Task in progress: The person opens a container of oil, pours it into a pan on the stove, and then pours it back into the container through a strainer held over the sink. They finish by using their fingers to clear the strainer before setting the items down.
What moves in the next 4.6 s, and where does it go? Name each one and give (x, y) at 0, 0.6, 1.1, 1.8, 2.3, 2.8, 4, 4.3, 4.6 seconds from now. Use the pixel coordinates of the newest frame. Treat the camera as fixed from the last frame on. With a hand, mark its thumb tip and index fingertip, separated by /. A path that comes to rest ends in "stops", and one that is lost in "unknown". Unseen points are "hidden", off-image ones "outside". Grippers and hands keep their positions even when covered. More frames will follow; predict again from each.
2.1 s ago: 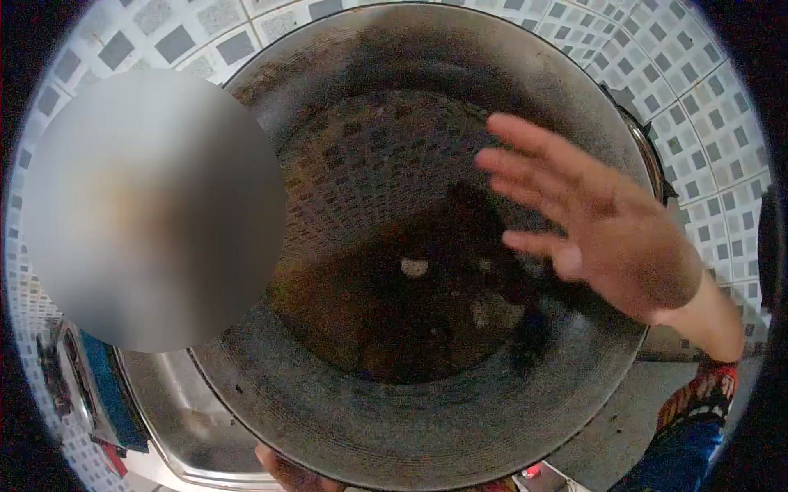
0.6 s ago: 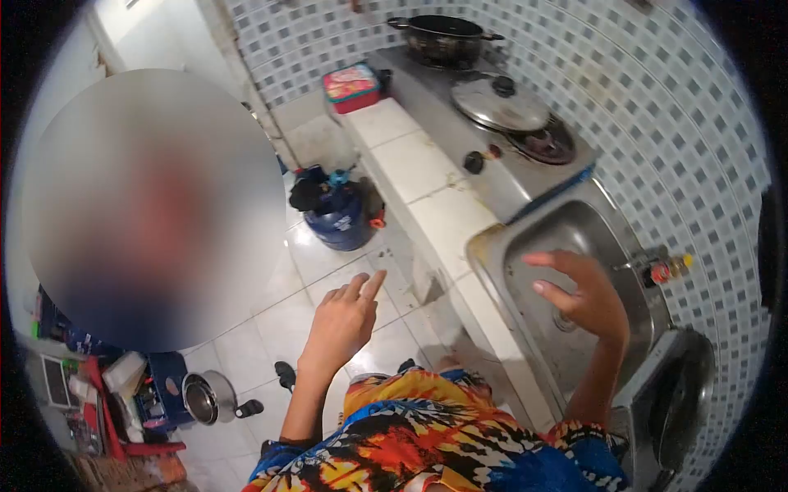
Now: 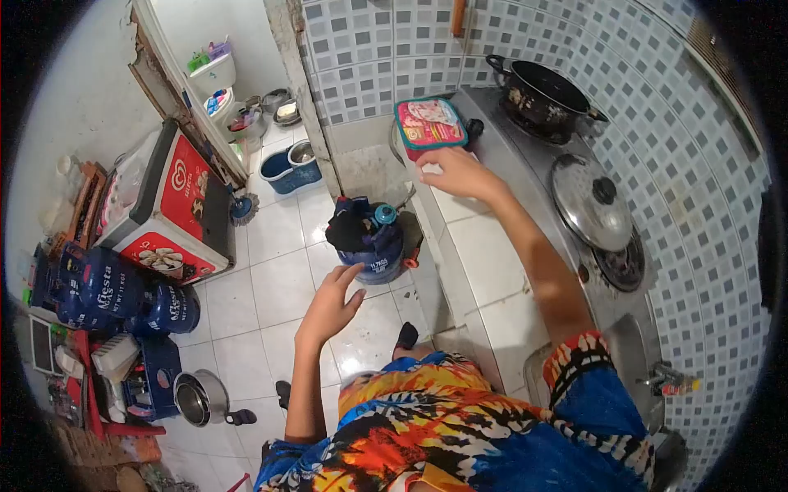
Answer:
red plastic container: (431, 138) (431, 138) (426, 139) (396, 146) (378, 140) (383, 141) (435, 180) (457, 191) (468, 190)
teal lid with pink label: (430, 123) (427, 114) (418, 96) (524, 123) (578, 189) (586, 182) (587, 161) (565, 140) (565, 140)
left hand: (362, 292)/(361, 265) (398, 175)/(399, 164) (403, 137)/(396, 127) (355, 154)/(355, 135) (332, 150)/(331, 131) (334, 146)/(332, 133) (400, 184)/(396, 159) (428, 198)/(419, 177) (447, 207)/(429, 185)
right hand: (420, 183)/(418, 169) (410, 143)/(415, 133) (417, 109)/(425, 105) (571, 128)/(574, 132) (617, 232)/(611, 232) (618, 229)/(614, 228) (609, 197)/(609, 195) (586, 200)/(594, 202) (556, 221)/(556, 215)

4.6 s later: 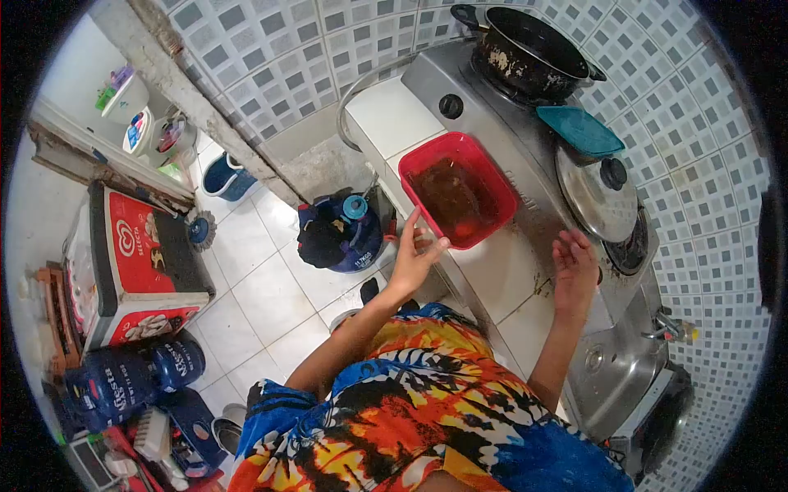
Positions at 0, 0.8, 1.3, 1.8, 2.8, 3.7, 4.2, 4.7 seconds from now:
left hand: (447, 242)/(414, 207) (290, 366)/(289, 353) (209, 464)/(202, 455) (189, 486)/(186, 481) outside/(153, 487) outside/(147, 491) outside/(140, 481) (137, 469)/(141, 464)
right hand: (577, 243)/(575, 231) (320, 328)/(309, 324) (215, 448)/(205, 440) (168, 453)/(165, 451) (134, 455)/(134, 455) (118, 463)/(125, 467) (115, 449)/(123, 452) (116, 453)/(122, 456)

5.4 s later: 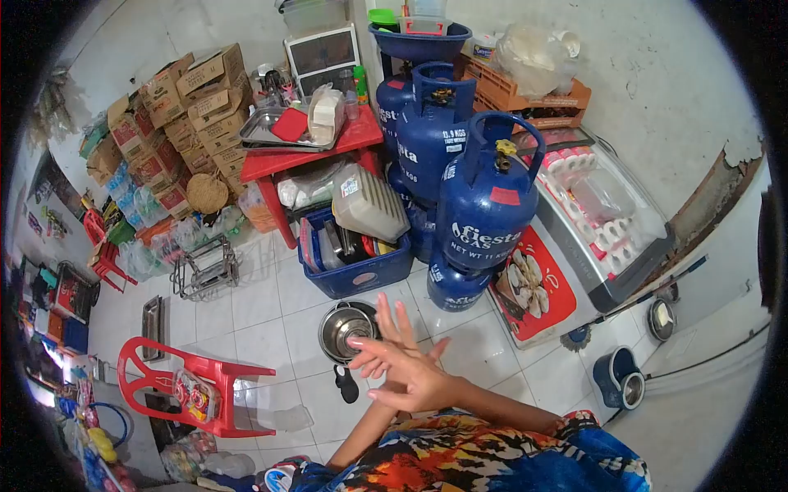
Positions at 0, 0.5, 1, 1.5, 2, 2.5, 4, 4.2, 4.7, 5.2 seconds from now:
yellow plastic container: hidden hidden hidden outside outside outside outside outside (340, 5) (356, 103)
left hand: (451, 344)/(392, 302) (322, 297)/(290, 270) (335, 233)/(308, 201) (367, 146)/(356, 138) (384, 4)/outside outside outside outside (354, 5)/outside (379, 109)/(390, 102)
right hand: (372, 392)/(353, 338) (450, 308)/(439, 285) (376, 240)/(378, 205) (464, 135)/(447, 127) (437, 7)/(435, 5) outside outside outside outside (371, 74)/(391, 75)

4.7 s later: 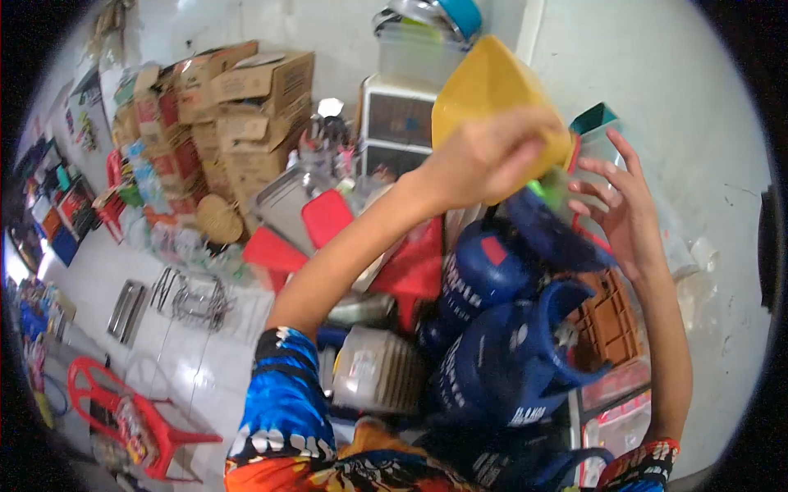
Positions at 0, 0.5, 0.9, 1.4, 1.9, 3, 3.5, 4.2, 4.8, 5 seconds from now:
yellow plastic container: (495, 117) (417, 368) (396, 375) (314, 345) (210, 357) (225, 323) (200, 279) (287, 215) (310, 234) (307, 234)
left hand: (538, 146)/(553, 124) (435, 476)/(463, 476) (371, 488)/(383, 472) (259, 371)/(263, 350) (181, 377)/(186, 368) (185, 317)/(195, 318) (150, 253)/(162, 257) (231, 183)/(237, 178) (269, 181)/(274, 176) (269, 163)/(274, 154)
right hand: (607, 163)/(603, 132) (468, 406)/(504, 353) (432, 422)/(479, 362) (319, 340)/(351, 290) (333, 301)/(327, 299) (306, 270)/(302, 269) (245, 250)/(249, 244) (282, 199)/(300, 190) (298, 163)/(311, 156) (303, 155)/(317, 152)

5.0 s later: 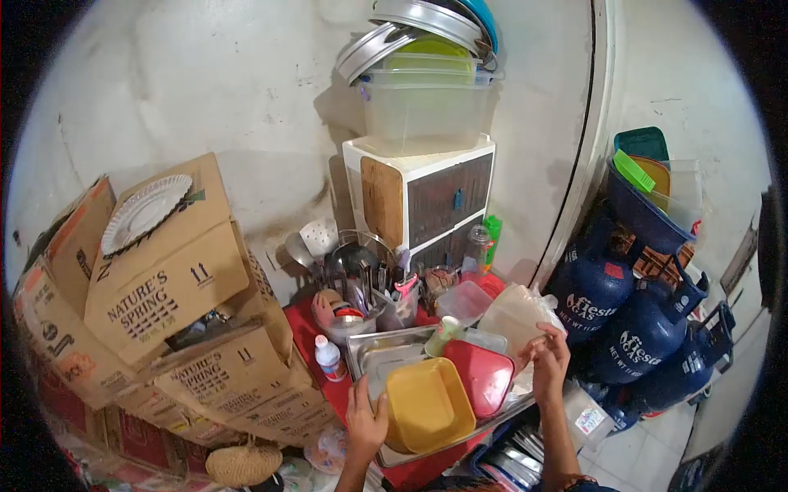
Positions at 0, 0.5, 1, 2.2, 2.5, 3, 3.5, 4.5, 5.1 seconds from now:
white plastic strainer with handle: hidden hidden (445, 36) (429, 33) (426, 18) (429, 40) (428, 43) (435, 47) (440, 31)
lime green colander: (425, 64) (425, 64) (425, 64) (430, 50) (424, 26) (429, 52) (429, 55) (436, 56) (435, 45)
perforated metal steamer pan: (428, 18) (428, 18) (427, 6) (393, 17) (359, 30) (354, 46) (356, 78) (345, 92) (341, 95)
teal metal bowl: (480, 20) (480, 20) outside outside hidden hidden hidden hidden hidden
left hand: (382, 397)/(365, 377) (392, 121)/(381, 83) (411, 27)/(447, 7) outside (366, 5)/outside (363, 12)/(390, 2) (358, 33)/(381, 18) (312, 62)/(296, 56) (414, 40)/(416, 27)
right hand: (539, 346)/(540, 325) (544, 81)/(527, 73) outside (439, 18)/(419, 7) outside (429, 25)/(409, 12) (428, 21)/(411, 11) (440, 23)/(441, 10) (438, 14)/(432, 0)

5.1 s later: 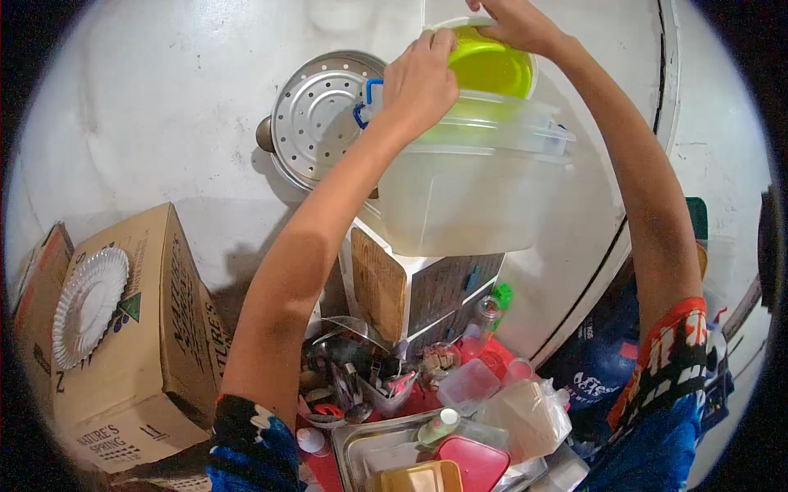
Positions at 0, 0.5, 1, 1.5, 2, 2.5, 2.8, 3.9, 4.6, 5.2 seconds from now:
yellow plastic container: (420, 480) (420, 480) (420, 480) (420, 480) outside outside hidden hidden hidden hidden
white plastic strainer with handle: (483, 55) (526, 36) (677, 79) (595, 384) outside outside outside hidden hidden hidden
lime green colander: (478, 80) (473, 95) (496, 104) hidden hidden hidden hidden hidden hidden hidden
clear plastic storage bins: (465, 176) (465, 176) (482, 181) (474, 293) (474, 293) (474, 293) hidden hidden hidden hidden
left hand: (444, 67)/(450, 45) (429, 70)/(447, 50) (457, 79)/(430, 54) (497, 452)/(481, 422) outside outside outside unknown
right hand: (482, 28)/(475, 6) outside unknown

